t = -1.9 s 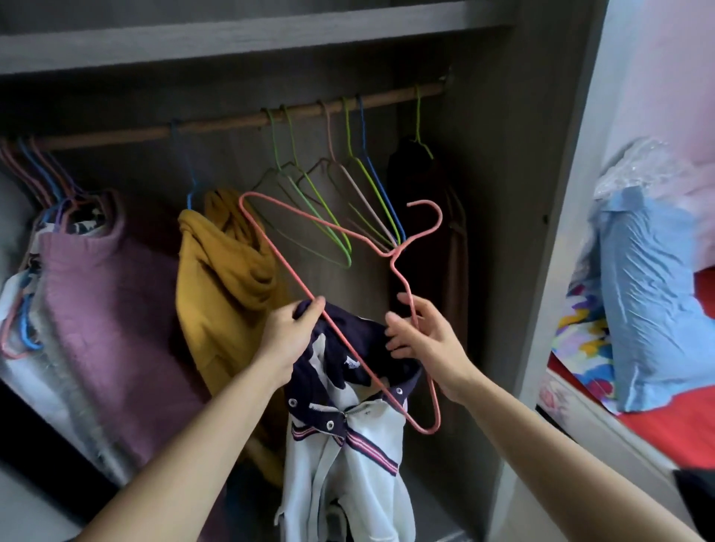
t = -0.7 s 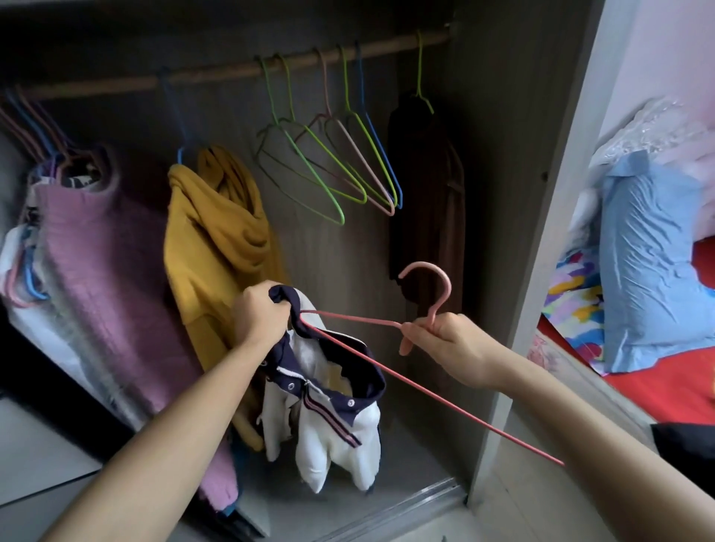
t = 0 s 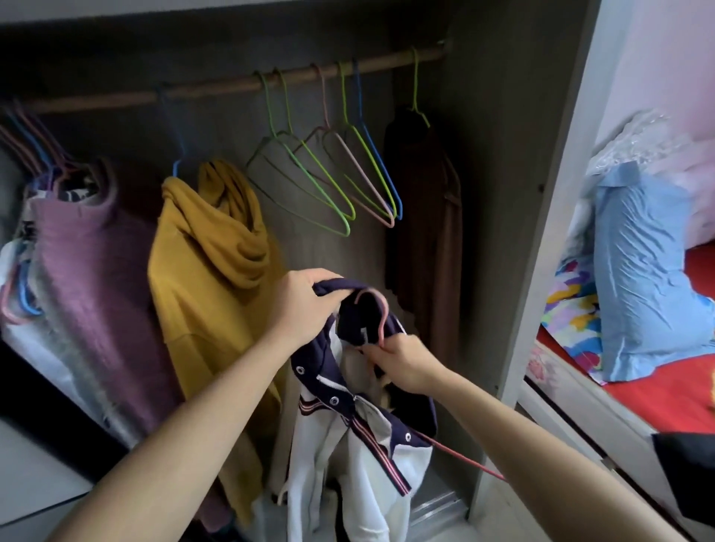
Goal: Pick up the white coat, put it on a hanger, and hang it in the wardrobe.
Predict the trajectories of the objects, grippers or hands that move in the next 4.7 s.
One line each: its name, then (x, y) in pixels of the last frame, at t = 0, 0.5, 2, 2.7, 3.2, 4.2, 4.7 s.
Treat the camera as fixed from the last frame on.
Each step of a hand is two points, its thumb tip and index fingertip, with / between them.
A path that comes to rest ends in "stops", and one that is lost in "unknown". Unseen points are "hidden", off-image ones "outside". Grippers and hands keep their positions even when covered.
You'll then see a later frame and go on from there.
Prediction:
white coat with navy collar: (357, 425) (369, 412) (351, 383) (365, 402) (365, 401) (391, 381) (397, 358)
pink hanger: (382, 352) (398, 342) (362, 276) (349, 291) (344, 302) (363, 264) (363, 206)
left hand: (344, 291)/(347, 287) (356, 270)/(357, 273) (293, 246)/(296, 255) (349, 260)/(337, 286) (353, 289)/(332, 306) (347, 222)/(345, 251) (325, 258)/(302, 235)
right hand: (366, 345)/(380, 372) (384, 290)/(401, 340) (459, 339)/(449, 321) (437, 325)/(448, 317) (488, 305)/(488, 311) (443, 268)/(460, 276) (464, 211)/(482, 224)

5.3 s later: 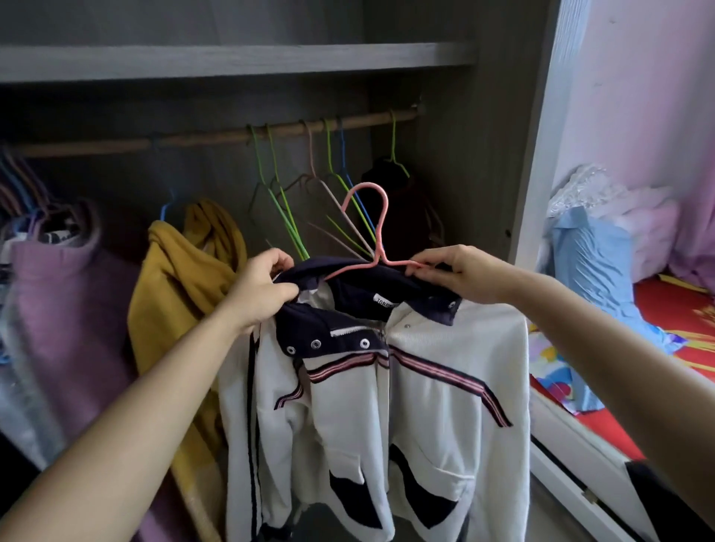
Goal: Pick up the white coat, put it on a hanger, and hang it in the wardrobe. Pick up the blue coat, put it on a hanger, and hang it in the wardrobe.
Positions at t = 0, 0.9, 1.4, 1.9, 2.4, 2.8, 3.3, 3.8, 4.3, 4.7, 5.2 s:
white coat with navy collar: (385, 408) (310, 384) (249, 328) (227, 320) (226, 332) (225, 344) (225, 344) hidden hidden hidden hidden
pink hanger: (380, 266) (278, 252) (210, 192) (203, 200) (197, 203) (197, 203) hidden hidden hidden hidden hidden
mustard yellow hoodie: (184, 318) (184, 318) (170, 344) (151, 339) (166, 336) (133, 303) (133, 303) hidden hidden hidden hidden
left hand: (296, 291)/(296, 274) (184, 243)/(159, 192) (129, 235)/(124, 203) (133, 233)/(117, 202) (132, 236)/(116, 214) (213, 386)/(195, 351) outside/(455, 470) unknown
right hand: (411, 270)/(400, 272) (298, 262)/(305, 268) (230, 206)/(223, 207) (204, 210)/(208, 208) (228, 235)/(234, 221) (310, 412)/(331, 378) outside unknown

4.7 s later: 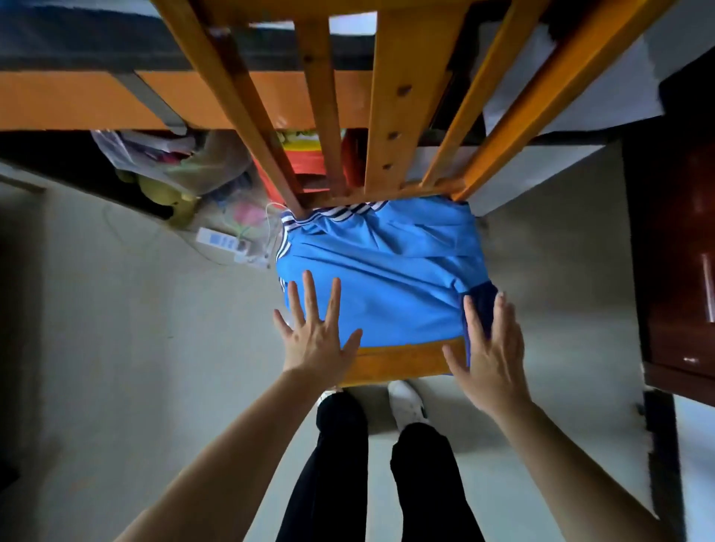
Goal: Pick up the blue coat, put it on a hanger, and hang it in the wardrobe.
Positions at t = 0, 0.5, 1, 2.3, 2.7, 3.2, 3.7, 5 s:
blue coat with striped navy sleeves: (382, 274) (385, 275) (401, 299) (381, 285) (376, 281) (375, 281) (240, 415) hidden
left hand: (359, 326)/(331, 278) (337, 313)/(341, 282) (327, 346)/(321, 360) (296, 335)/(294, 326) (317, 343)/(316, 315) (318, 303)/(313, 304) outside unknown
right hand: (446, 344)/(471, 299) (435, 306)/(443, 298) (421, 360)/(453, 340) (456, 247)/(455, 227) (442, 324)/(445, 304) (398, 362)/(424, 303) (354, 315)/(341, 309) unknown

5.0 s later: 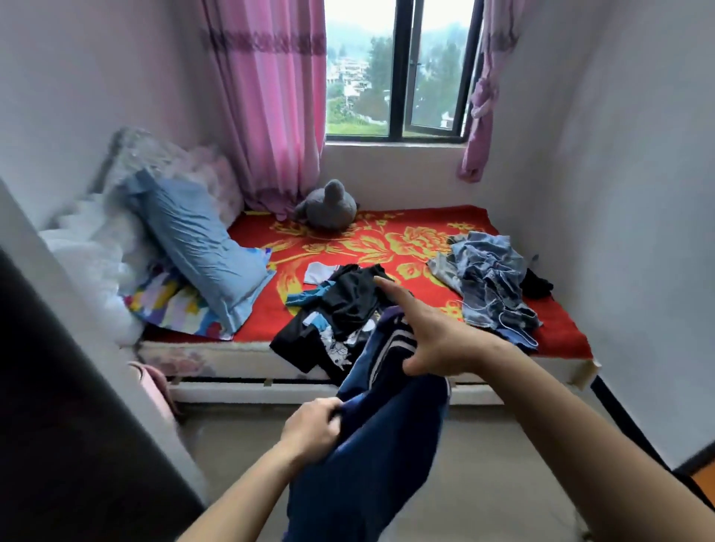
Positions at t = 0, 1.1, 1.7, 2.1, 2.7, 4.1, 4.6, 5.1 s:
blue coat with striped navy sleeves: (374, 436) (185, 460) outside outside outside outside outside (2, 512)
green hanger: hidden hidden hidden hidden outside outside outside (75, 395)
left hand: (338, 414)/(341, 418) (155, 476)/(164, 466) outside outside unknown
right hand: (405, 361)/(377, 286) (145, 356)/(49, 361) (36, 352)/outside outside unknown

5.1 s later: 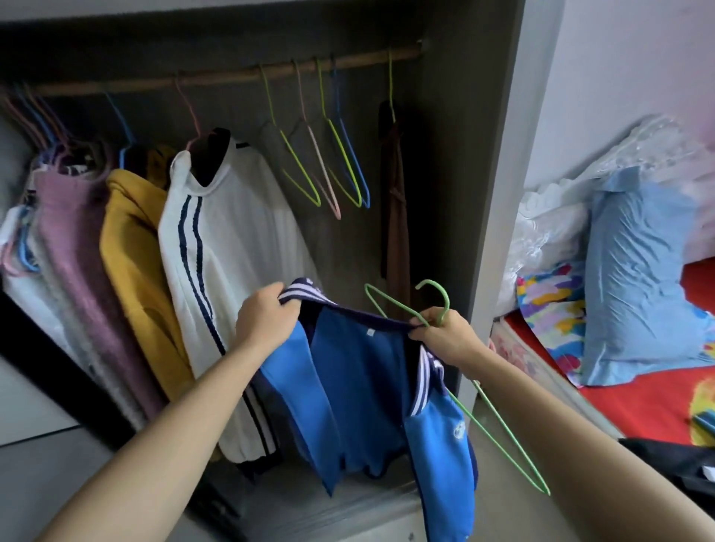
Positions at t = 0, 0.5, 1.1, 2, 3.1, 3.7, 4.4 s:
blue coat with striped navy sleeves: (374, 397) (328, 427) (336, 388) (363, 366) (325, 361) (349, 378) (364, 363)
green hanger: (447, 358) (471, 380) (395, 346) (417, 305) (338, 236) (343, 296) (352, 245)
left hand: (285, 300)/(279, 311) (303, 289)/(304, 283) (309, 278)/(304, 272) (366, 268)/(359, 260) (258, 223)/(274, 218) (297, 267)/(284, 287) (301, 236)/(294, 263)
right hand: (412, 328)/(413, 332) (433, 358)/(430, 369) (369, 297)/(365, 312) (428, 248)/(404, 278) (443, 308)/(440, 320) (460, 227)/(450, 240) (410, 244)/(436, 226)

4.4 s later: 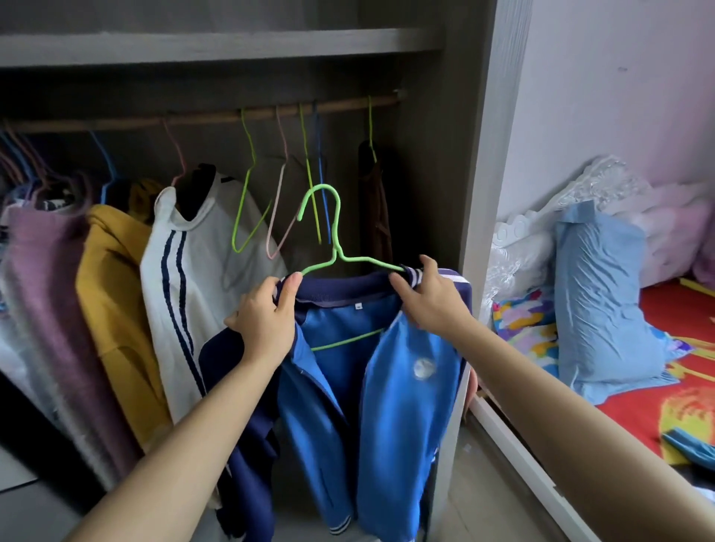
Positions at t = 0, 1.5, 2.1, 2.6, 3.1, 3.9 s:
white coat with navy collar: (201, 285) (201, 285) (184, 325) (168, 302) (169, 314) (158, 305)
pink hanger: (183, 173) (183, 173) (183, 173) (146, 174) (133, 174) (131, 184)
blue coat with striped navy sleeves: (352, 397) (354, 386) (258, 380) (216, 333) (246, 322) (221, 336)
green hanger: (338, 279) (329, 238) (217, 240) (204, 173) (181, 178) (173, 188)
left hand: (288, 271)/(280, 297) (273, 233)/(273, 252) (161, 237)/(152, 244) (137, 235)/(126, 234) (136, 239)/(131, 242) (217, 356)/(209, 378)
right hand: (394, 277)/(417, 259) (384, 243)/(399, 265) (270, 249)/(268, 264) (223, 183)/(221, 199) (191, 188)/(203, 197) (312, 347)/(321, 342)

